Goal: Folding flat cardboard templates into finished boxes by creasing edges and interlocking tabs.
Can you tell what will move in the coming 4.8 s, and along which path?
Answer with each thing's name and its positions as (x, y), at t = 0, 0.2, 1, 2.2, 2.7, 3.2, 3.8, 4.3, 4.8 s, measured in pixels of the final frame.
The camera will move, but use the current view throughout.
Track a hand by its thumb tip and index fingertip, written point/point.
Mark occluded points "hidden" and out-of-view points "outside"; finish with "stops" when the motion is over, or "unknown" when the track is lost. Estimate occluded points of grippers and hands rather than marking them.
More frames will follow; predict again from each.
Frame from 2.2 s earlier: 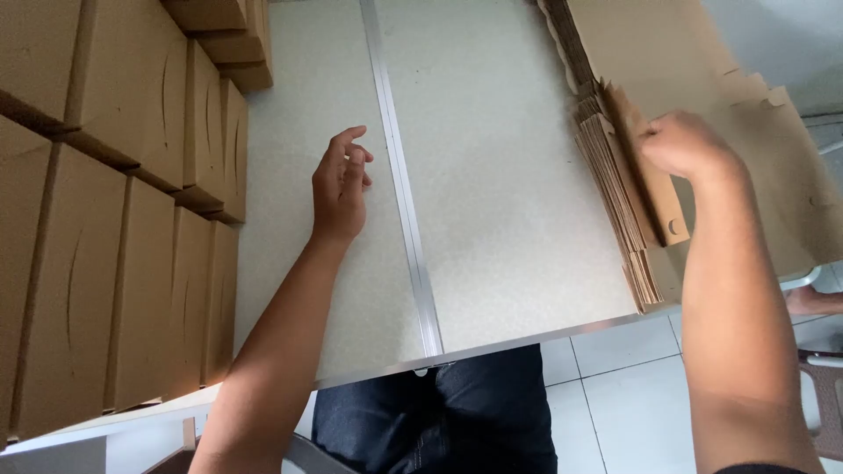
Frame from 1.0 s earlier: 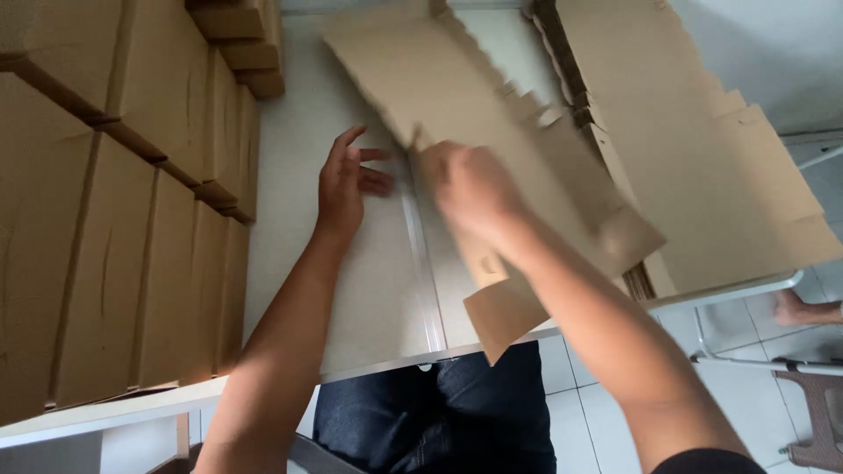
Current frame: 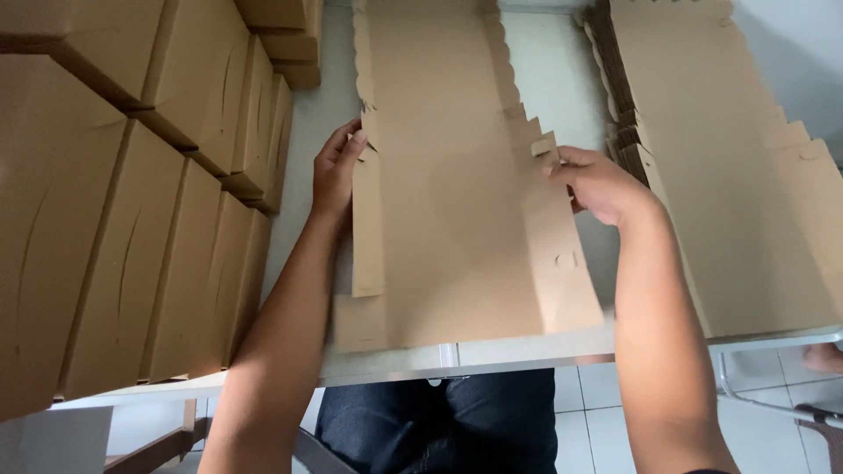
brown cardboard box template: (445, 165) (445, 162) (441, 172) (442, 181) (442, 185) (449, 187) (453, 187) (448, 192) (445, 193)
left hand: (361, 132)/(362, 117) (358, 133)/(360, 115) (363, 140)/(356, 99) (346, 142)/(348, 101) (359, 161)/(364, 106) (362, 157)/(373, 105) (368, 143)/(367, 112) (362, 138)/(368, 136) (370, 143)/(377, 123)
right hand: (555, 171)/(544, 162) (540, 148)/(535, 144) (543, 142)/(525, 116) (536, 148)/(533, 109) (525, 160)/(526, 112) (534, 162)/(538, 129) (548, 159)/(543, 118) (534, 162)/(526, 116) (530, 166)/(522, 148)

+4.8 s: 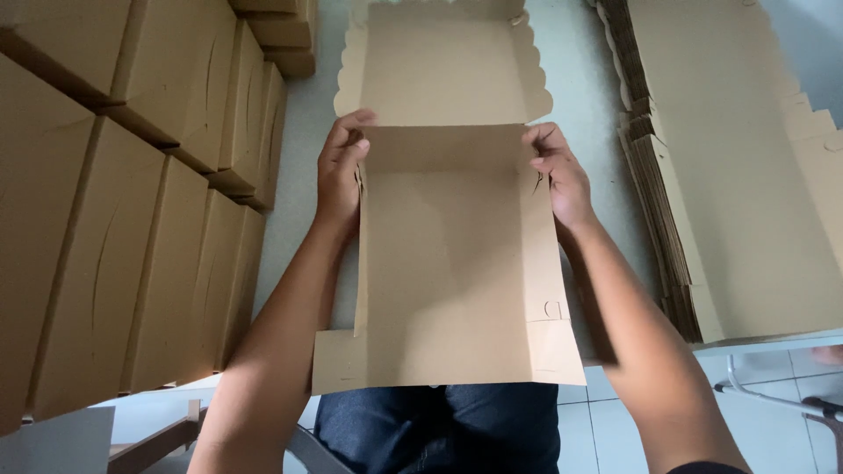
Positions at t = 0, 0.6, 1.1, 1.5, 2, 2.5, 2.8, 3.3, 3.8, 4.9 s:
brown cardboard box template: (445, 188) (443, 185) (449, 185) (449, 191) (448, 191) (464, 181) (464, 179) (471, 175) stops
left hand: (365, 137)/(372, 115) (345, 140)/(355, 134) (355, 154)/(363, 159) (362, 145)/(382, 132) (350, 133)/(364, 97) (369, 147)/(374, 136) (377, 156)/(385, 138) (381, 155)/(374, 127) (374, 159)/(373, 132) (387, 158)/(379, 137)
right hand: (535, 159)/(528, 140) (548, 138)/(545, 149) (562, 140)/(555, 146) (559, 146)/(550, 148) (557, 157)/(544, 138) (566, 139)/(565, 121) (485, 140)/(486, 133) (382, 123)/(396, 131) (403, 145)/(404, 153) (391, 174)/(395, 181)

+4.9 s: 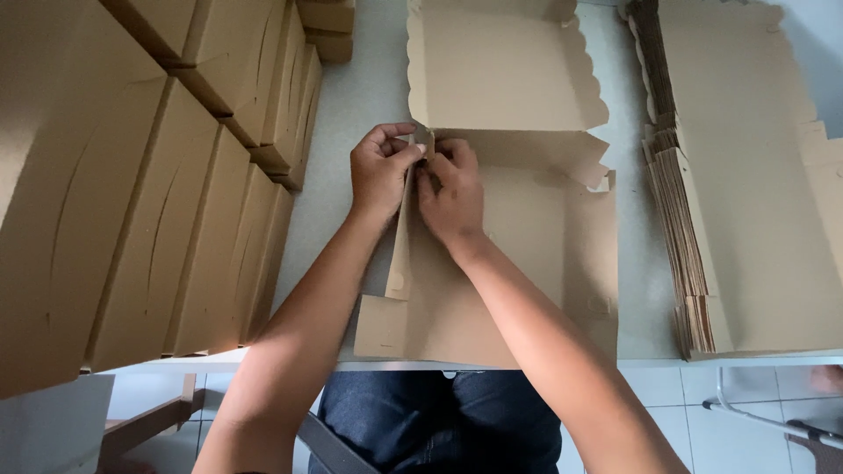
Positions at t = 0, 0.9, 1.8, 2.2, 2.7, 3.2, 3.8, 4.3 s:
brown cardboard box template: (503, 178) (500, 178) (484, 174) (480, 171) (478, 172) (481, 176) (482, 177) (484, 182)
left hand: (420, 148)/(414, 127) (420, 143)/(410, 127) (391, 148)/(386, 127) (389, 144)/(377, 118) (393, 147)/(379, 94) (396, 148)/(384, 96) (397, 149)/(387, 97) (400, 152)/(392, 98)
right hand: (424, 164)/(428, 171) (417, 175)/(417, 172) (598, 156)/(623, 137) (597, 163)/(580, 142) (582, 160)/(565, 117) (579, 160)/(563, 129) (572, 163)/(564, 139) (564, 175)/(566, 156)

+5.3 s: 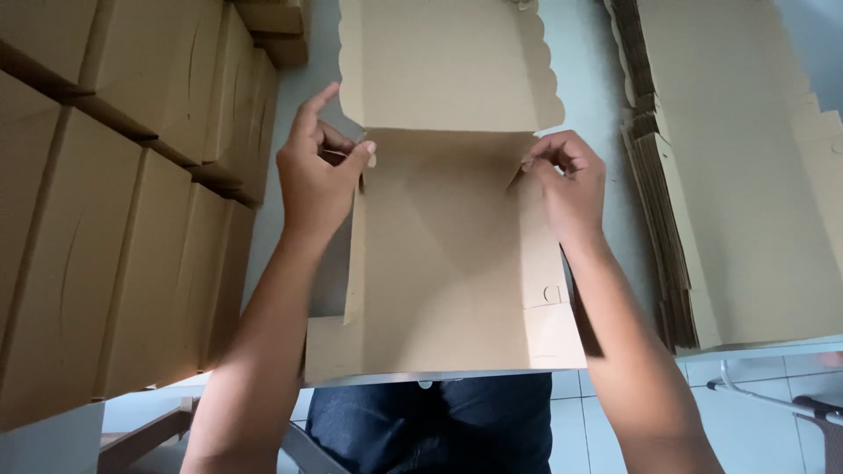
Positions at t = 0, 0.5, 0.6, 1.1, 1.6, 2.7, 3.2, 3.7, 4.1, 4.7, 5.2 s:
brown cardboard box template: (445, 178) (456, 162) (453, 161) (417, 162) (420, 159) (426, 161) (423, 163) (498, 131) (480, 103) (471, 101) (478, 93)
left hand: (366, 144)/(336, 86) (393, 194)/(375, 122) (401, 205)/(381, 130) (494, 187)/(494, 180) (497, 197)/(501, 192) (508, 211)/(507, 206) (512, 206)/(505, 202) (454, 143)/(430, 158) (498, 206)/(491, 187) (458, 178)/(466, 203) (411, 227)/(410, 216)
right hand: (538, 166)/(533, 157) (554, 156)/(543, 147) (547, 159)/(535, 150) (520, 171)/(508, 162) (535, 176)/(514, 160) (537, 172)/(537, 137) (534, 170)/(532, 131) (601, 137)/(603, 106) (559, 125)/(572, 99) (554, 154)/(538, 133) (567, 145)/(560, 160)

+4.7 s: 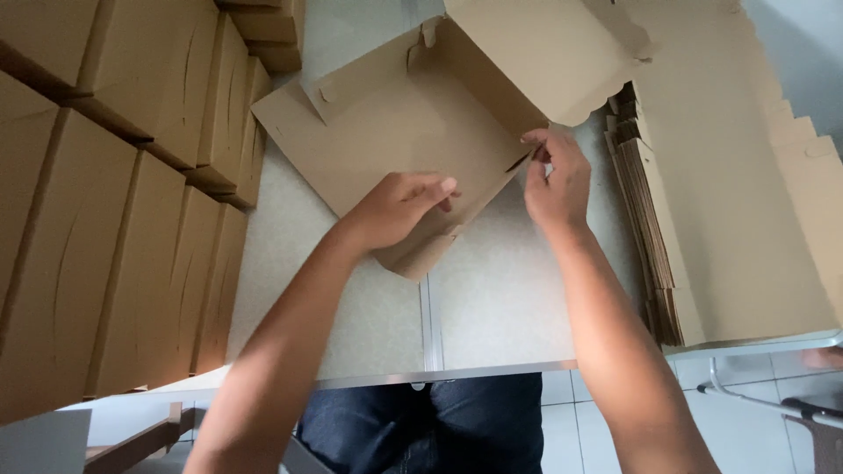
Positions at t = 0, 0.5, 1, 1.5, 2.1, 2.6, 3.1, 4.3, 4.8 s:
brown cardboard box template: (461, 108) (467, 100) (472, 96) (478, 97) (473, 102) (473, 108) (477, 110) stops
left hand: (449, 180)/(457, 206) (403, 228)/(403, 218) (370, 186)/(375, 189) (356, 205)/(344, 204) (381, 195)/(388, 196) (402, 204)/(407, 217) (412, 205)/(411, 227) (408, 203)/(414, 210) (410, 205)/(414, 211)
right hand: (542, 158)/(525, 139) (553, 149)/(547, 164) (467, 188)/(464, 185) (431, 201)/(430, 205) (423, 215)/(424, 221) (409, 231)/(420, 241) (406, 232)/(421, 244) (413, 221)/(421, 235) (410, 221)/(421, 234)

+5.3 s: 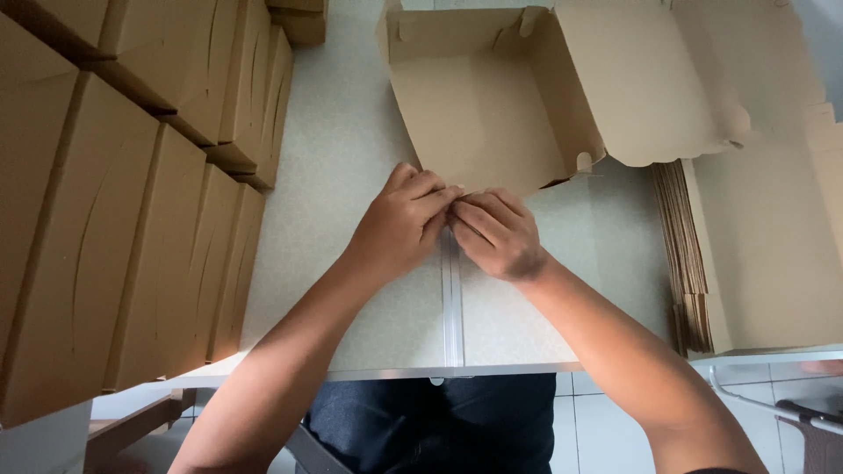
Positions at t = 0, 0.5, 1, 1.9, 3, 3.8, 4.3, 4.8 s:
brown cardboard box template: (529, 97) (535, 93) (531, 91) (515, 92) (506, 83) (494, 79) (492, 103) (503, 102)
left hand: (449, 206)/(461, 201) (450, 211)/(464, 194) (425, 187)/(439, 185) (384, 161)/(395, 161) (382, 152)/(381, 161) (422, 181)/(418, 168) (337, 133)/(343, 123) (356, 139)/(364, 132)
right hand: (446, 213)/(455, 225) (457, 193)/(466, 203) (468, 203)/(473, 182) (538, 170)/(537, 176) (527, 147)/(527, 153) (492, 193)/(476, 223) (497, 223)/(494, 252) (434, 175)/(412, 137)

